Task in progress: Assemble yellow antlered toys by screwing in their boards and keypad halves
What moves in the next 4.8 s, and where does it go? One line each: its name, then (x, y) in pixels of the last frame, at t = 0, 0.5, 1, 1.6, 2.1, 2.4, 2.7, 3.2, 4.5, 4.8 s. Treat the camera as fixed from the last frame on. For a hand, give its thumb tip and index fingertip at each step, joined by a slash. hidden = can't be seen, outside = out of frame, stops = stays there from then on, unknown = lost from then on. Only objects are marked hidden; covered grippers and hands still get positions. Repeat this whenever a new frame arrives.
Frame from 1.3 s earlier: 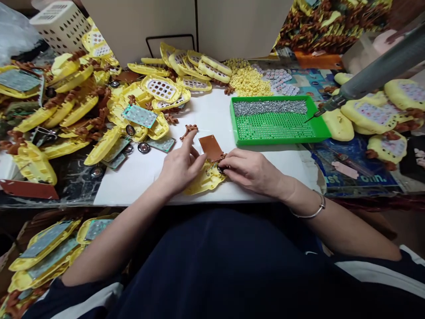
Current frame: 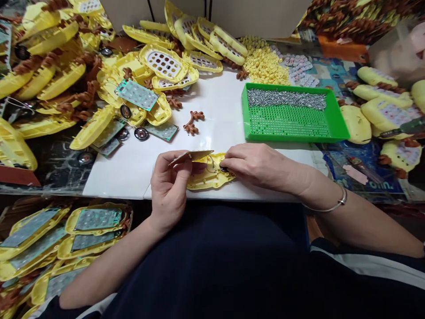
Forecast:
yellow toy back shell with brown antlers: (208, 175) (208, 175) (216, 171) (217, 165) (217, 164) (216, 164) (215, 161) (216, 163) (215, 171) (218, 173)
circuit board with grey pad and brown back: (191, 156) (196, 155) (229, 146) (251, 157) (251, 168) (251, 165) (247, 155) (248, 151) (226, 153) (227, 153)
left hand: (194, 163)/(186, 158) (198, 159)/(189, 155) (225, 168)/(214, 134) (225, 170)/(221, 173) (225, 173)/(219, 177) (225, 172)/(221, 174) (228, 176)/(224, 175) (223, 170)/(221, 171) stops
right hand: (230, 162)/(226, 166) (228, 165)/(228, 171) (230, 153)/(229, 155) (264, 150)/(248, 151) (272, 169)/(251, 160) (268, 168)/(246, 149) (254, 160)/(252, 147) (244, 159)/(246, 160) (233, 156)/(222, 142) (233, 156)/(218, 142)

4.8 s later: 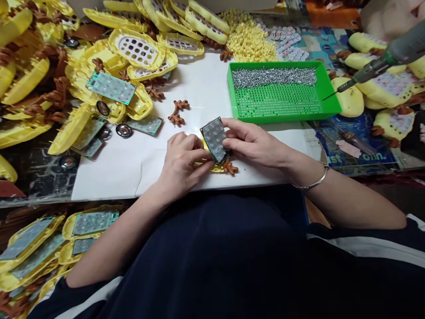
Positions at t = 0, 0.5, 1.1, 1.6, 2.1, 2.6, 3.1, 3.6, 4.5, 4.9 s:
yellow toy back shell with brown antlers: (211, 163) (209, 165) (209, 165) (206, 164) (198, 159) (198, 157) (197, 159) (198, 160) (203, 161) (198, 161)
circuit board with grey pad and brown back: (216, 140) (211, 143) (211, 142) (211, 141) (210, 142) (211, 139) (209, 142) (204, 146) (207, 142) (201, 148)
left hand: (212, 159)/(214, 159) (212, 161)/(215, 160) (211, 161)/(216, 160) (208, 160)/(208, 156) (202, 170)/(195, 127) (208, 173)/(184, 112) (207, 172)/(184, 112) (208, 172)/(186, 114) (220, 159)/(196, 109) (211, 171)/(193, 107)
right hand: (221, 142)/(206, 130) (219, 143)/(203, 132) (218, 143)/(201, 134) (217, 143)/(200, 132) (215, 144)/(200, 136) (215, 143)/(202, 137) (215, 143)/(202, 138) (212, 144)/(208, 145) (213, 143)/(210, 143) (207, 147)/(206, 147)

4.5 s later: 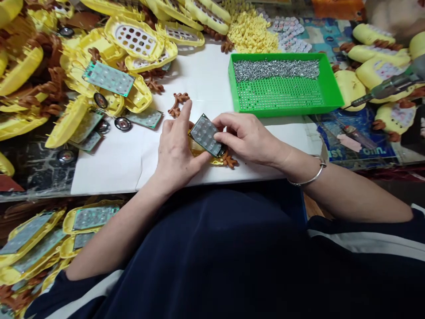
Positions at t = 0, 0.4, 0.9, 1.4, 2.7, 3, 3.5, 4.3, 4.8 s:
yellow toy back shell with brown antlers: (205, 154) (200, 154) (199, 157) (197, 161) (222, 160) (239, 153) stops
circuit board with grey pad and brown back: (208, 136) (202, 142) (204, 150) (208, 155) (237, 151) stops
grey electric screwdriver: (402, 81) (402, 81) (402, 81) hidden hidden outside outside (353, 16) (374, 61)
left hand: (222, 152)/(197, 100) (213, 164)/(194, 97) (199, 169)/(182, 110) (207, 173)/(173, 111) (212, 166)/(218, 167) (230, 160)/(235, 161) (228, 160)/(234, 157) (230, 162)/(236, 160) (231, 162)/(234, 160)
right hand: (215, 136)/(211, 136) (208, 140)/(207, 140) (208, 144)/(196, 131) (208, 148)/(197, 146) unknown

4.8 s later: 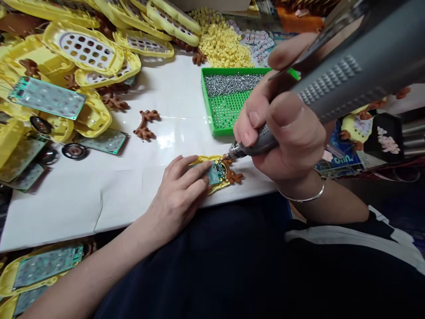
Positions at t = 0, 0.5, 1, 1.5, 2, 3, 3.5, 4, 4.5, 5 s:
yellow toy back shell with brown antlers: (214, 175) (214, 175) (213, 176) (216, 174) (223, 172) (213, 176) stops
circuit board with grey pad and brown back: (213, 175) (213, 175) (213, 175) (216, 172) (223, 170) (208, 177) stops
grey electric screwdriver: (335, 87) (326, 87) hidden outside outside hidden hidden hidden hidden hidden
left hand: (207, 187)/(211, 184) (207, 187)/(211, 185) (204, 187)/(210, 183) (200, 184)/(208, 175) (209, 181)/(215, 174) (207, 189)/(198, 146) (207, 188)/(201, 151) (209, 189)/(202, 154) (210, 190)/(200, 150) (216, 187)/(202, 143)

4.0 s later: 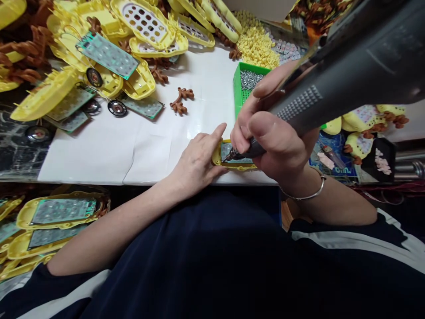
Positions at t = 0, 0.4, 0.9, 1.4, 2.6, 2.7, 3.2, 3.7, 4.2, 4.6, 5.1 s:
yellow toy front shell with button holes: (144, 22) (144, 22) (144, 22) (161, 33) (185, 87) (198, 110) (202, 131) (197, 125) (188, 132) (186, 135) (184, 137)
pale lilac keypad button sheet: hidden hidden hidden hidden (289, 31) (269, 60) (235, 108) (196, 124) (187, 127) (185, 128) (182, 130)
left hand: (231, 166)/(231, 134) (231, 167)/(231, 130) (240, 164)/(233, 125) (162, 24)/(177, 11) (182, 50)/(195, 44) (195, 79)/(212, 73) (178, 72)/(205, 86) (140, 75)/(200, 86) (144, 94)/(193, 99) (133, 87)/(190, 95) (138, 94)/(189, 97)

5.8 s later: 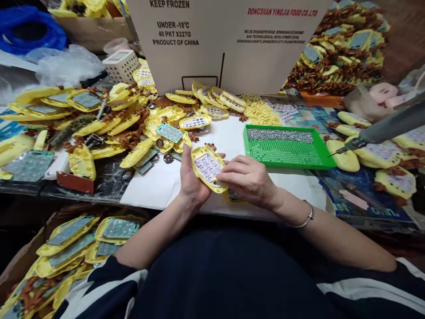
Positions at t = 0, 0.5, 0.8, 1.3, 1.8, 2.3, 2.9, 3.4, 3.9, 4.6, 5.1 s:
yellow toy back shell with brown antlers: (234, 196) (234, 196) (234, 196) (234, 196) (234, 196) (234, 196) (254, 206) (249, 196) (239, 186) (214, 175) (211, 175)
circuit board with grey pad and brown back: (243, 190) (243, 190) (243, 190) (243, 190) (243, 190) (243, 190) (255, 204) (246, 192) (237, 183) hidden hidden
yellow toy front shell with button holes: (209, 168) (207, 170) (208, 172) (207, 170) (209, 175) (210, 169) (233, 198) (222, 192) (210, 181) (205, 181) (203, 181)
pale lilac keypad button sheet: (209, 166) (206, 168) (207, 170) (206, 168) (206, 174) (209, 167) (232, 196) (221, 189) (209, 180) hidden hidden
small yellow button piece: (216, 181) hidden hidden hidden hidden (215, 183) (235, 214) (226, 206) (217, 195) hidden hidden
left hand: (184, 144)/(212, 146) (182, 146)/(212, 151) (183, 146)/(211, 150) (179, 142)/(209, 150) (182, 149)/(211, 149) (185, 136)/(215, 147) (215, 162)/(245, 178) (200, 152)/(231, 169) (177, 152)/(214, 159) (181, 161)/(211, 155) (183, 161)/(210, 153)
right hand: (220, 179)/(217, 179) (220, 197)/(215, 185) (229, 190)/(213, 186) (228, 191)/(211, 189) (202, 222)/(198, 170) (275, 185)/(267, 193) (263, 194)/(247, 184) (256, 182)/(241, 171) (248, 171)/(231, 164) (202, 185)/(206, 155) (201, 192)/(204, 157)

